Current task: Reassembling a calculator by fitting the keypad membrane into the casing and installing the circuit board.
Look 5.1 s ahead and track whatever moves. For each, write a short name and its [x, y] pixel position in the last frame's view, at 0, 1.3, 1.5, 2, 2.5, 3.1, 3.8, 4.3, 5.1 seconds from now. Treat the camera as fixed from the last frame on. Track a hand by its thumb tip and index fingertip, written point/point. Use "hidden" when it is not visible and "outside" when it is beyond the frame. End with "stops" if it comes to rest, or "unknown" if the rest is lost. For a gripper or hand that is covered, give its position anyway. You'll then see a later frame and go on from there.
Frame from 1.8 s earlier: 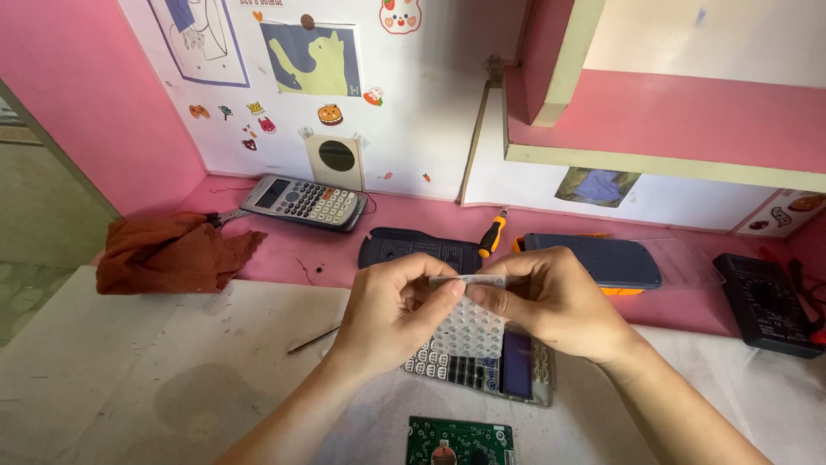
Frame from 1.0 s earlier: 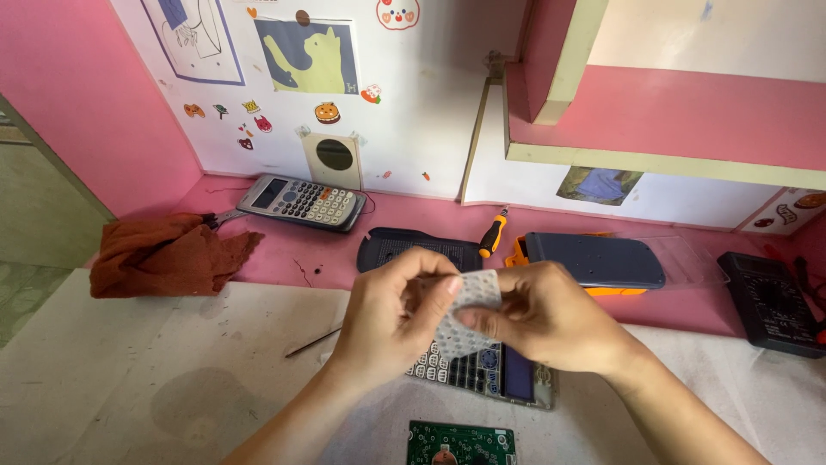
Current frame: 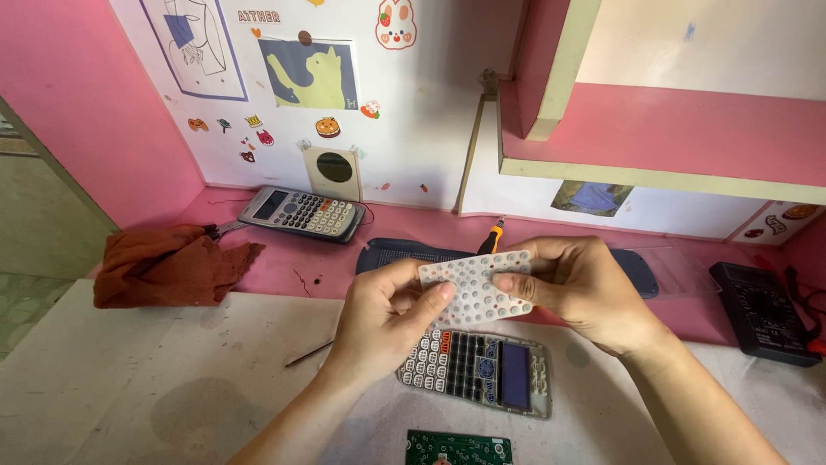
translucent white rubber keypad membrane: [476, 289] [471, 297] [469, 288] [449, 285] [426, 304] [451, 301] [455, 313] [457, 329] [495, 275]
left hand: [449, 294]/[454, 287] [449, 299]/[432, 311] [440, 289]/[428, 296] [417, 266]/[417, 271] [414, 274]/[422, 277] [441, 292]/[443, 298] [422, 273]/[430, 276] [436, 289]/[447, 283] [360, 394]/[370, 359]
right hand: [497, 284]/[486, 273] [482, 294]/[480, 267] [488, 278]/[484, 265] [489, 281]/[495, 308] [439, 327]/[445, 361] [463, 300]/[456, 259] [473, 299]/[514, 334] [456, 331]/[472, 351] [517, 245]/[495, 243]

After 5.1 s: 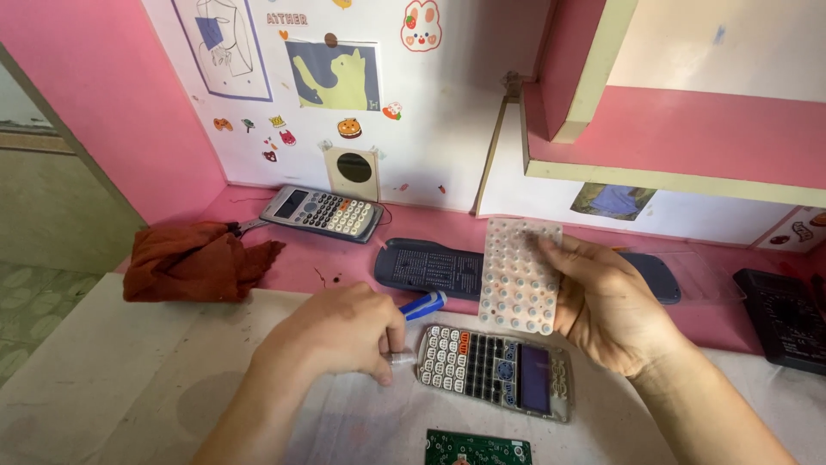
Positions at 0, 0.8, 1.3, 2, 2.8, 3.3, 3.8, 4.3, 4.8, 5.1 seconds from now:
translucent white rubber keypad membrane: [520, 276] [486, 299] [485, 300] [494, 305] [501, 300] [509, 273] [504, 267] [484, 284] [469, 296] [471, 291]
small clear spray bottle: [400, 358] [413, 281] [421, 295] hidden hidden hidden hidden [414, 297] hidden hidden
left hand: [385, 391]/[394, 357] [434, 303]/[449, 268] [452, 305]/[445, 286] [485, 349]/[469, 311] [511, 344]/[480, 304] [503, 346]/[500, 325] [418, 263]/[429, 328] [453, 277]/[440, 274] [453, 305]/[435, 262] [461, 304]/[440, 259]
right hand: [544, 247]/[520, 244] [522, 257]/[497, 263] [523, 255]/[491, 262] [551, 264]/[502, 264] [561, 259]/[510, 271] [569, 236]/[494, 213] [552, 230]/[500, 225] [526, 248]/[477, 245] [515, 266]/[464, 256] [511, 259]/[458, 255]

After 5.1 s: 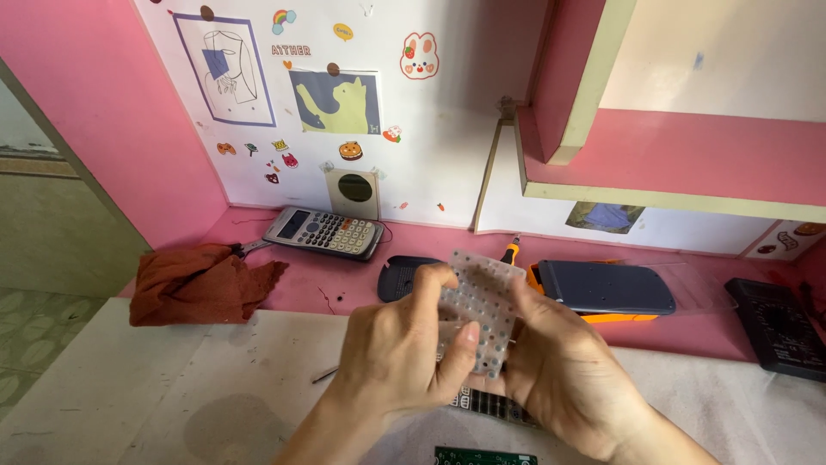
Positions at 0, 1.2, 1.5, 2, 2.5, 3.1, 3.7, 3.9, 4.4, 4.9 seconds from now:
translucent white rubber keypad membrane: [480, 311] [481, 339] [482, 362] [481, 363] [481, 367] [488, 350] [479, 361] [493, 349] [467, 368] [464, 345]
left hand: [473, 325]/[449, 281] [456, 381]/[452, 351] [448, 389]/[442, 338] [422, 391]/[419, 390] [410, 408]/[399, 440] [426, 379]/[433, 355] [424, 351]/[407, 341] [438, 384]/[397, 376] [453, 355]/[438, 374] [424, 329]/[454, 311]
right hand: [518, 280]/[465, 277] [482, 367]/[455, 335] [483, 391]/[455, 363] [481, 406]/[454, 356] [485, 412]/[453, 353] [479, 395]/[458, 327] [495, 392]/[451, 312] [471, 389]/[465, 324] [459, 364]/[433, 350] [484, 339]/[468, 315]

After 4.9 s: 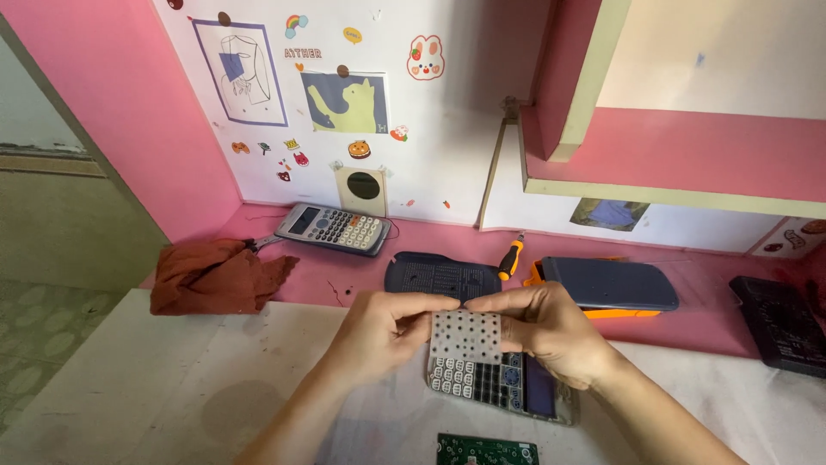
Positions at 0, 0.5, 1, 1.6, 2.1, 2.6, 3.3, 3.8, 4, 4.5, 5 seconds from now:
translucent white rubber keypad membrane: [466, 336] [470, 309] [473, 311] [462, 322] [460, 312] [457, 311] [459, 316] [451, 297] [448, 311] [455, 315] [461, 286]
left hand: [427, 320]/[456, 302] [438, 305]/[445, 317] [458, 315]/[448, 334] [453, 305]/[439, 322] [450, 300]/[439, 315] [450, 303]/[427, 323] [458, 311]/[439, 326] [435, 301]/[416, 314] [439, 300]/[419, 314] [448, 302]/[430, 317] [445, 296]/[436, 310]
right hand: [485, 331]/[470, 307] [493, 314]/[490, 308] [484, 311]/[460, 310] [493, 309]/[462, 322] [486, 310]/[456, 317] [479, 317]/[454, 311] [485, 320]/[464, 326] [478, 306]/[468, 338] [477, 305]/[455, 328] [481, 312]/[467, 339] [493, 293]/[480, 319]

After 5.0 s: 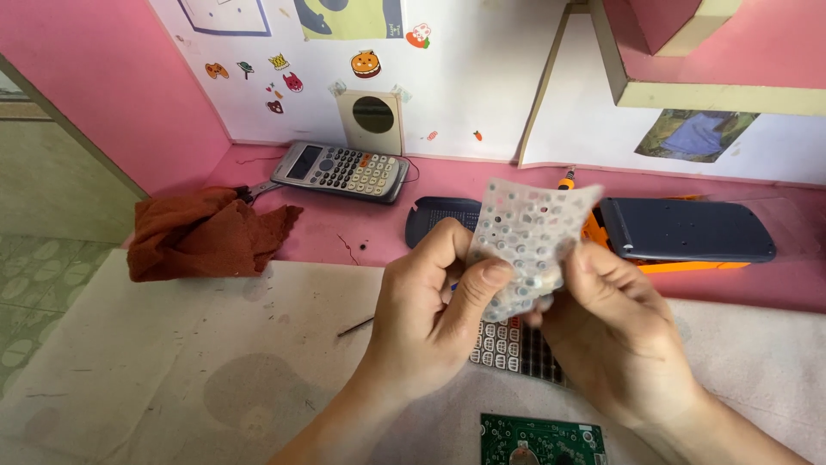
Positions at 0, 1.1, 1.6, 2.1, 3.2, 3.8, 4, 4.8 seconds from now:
translucent white rubber keypad membrane: [527, 249] [540, 261] [535, 261] [518, 257] [547, 311] [533, 309] stops
left hand: [504, 265]/[488, 281] [509, 294]/[521, 268] [506, 286]/[501, 284] [516, 298]/[515, 253] [531, 318]/[515, 323] [519, 297]/[519, 287] [521, 296]/[520, 288] [516, 287]/[518, 281]
right hand: [576, 259]/[554, 295] [559, 301]/[557, 249] [553, 303]/[560, 244] [547, 307]/[547, 254] [572, 290]/[572, 246] [546, 301]/[548, 266] [541, 301]/[544, 265] [530, 309]/[530, 257]

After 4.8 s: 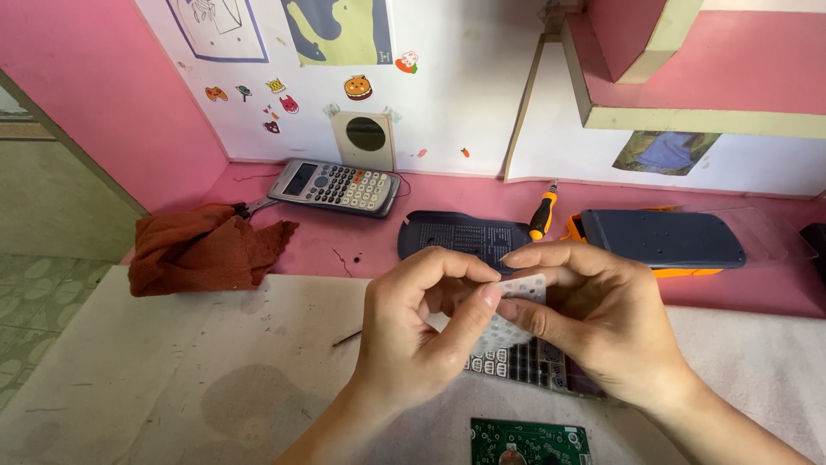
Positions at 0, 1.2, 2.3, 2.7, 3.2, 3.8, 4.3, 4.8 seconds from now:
translucent white rubber keypad membrane: [506, 311] [505, 320] [516, 323] [514, 327] [515, 326] [512, 334] [528, 346] [531, 365]
left hand: [493, 291]/[495, 285] [487, 297]/[491, 285] [494, 304]/[491, 292] [493, 306]/[489, 294] [499, 311]/[495, 299] [496, 309]/[492, 310] [513, 352]/[506, 375] [547, 416]/[527, 385]
right hand: [509, 312]/[508, 264] [515, 314]/[526, 255] [522, 316]/[530, 254] [523, 326]/[525, 257] [522, 313]/[527, 254] [527, 317]/[529, 263] [542, 354]/[569, 339] [558, 376]/[580, 394]

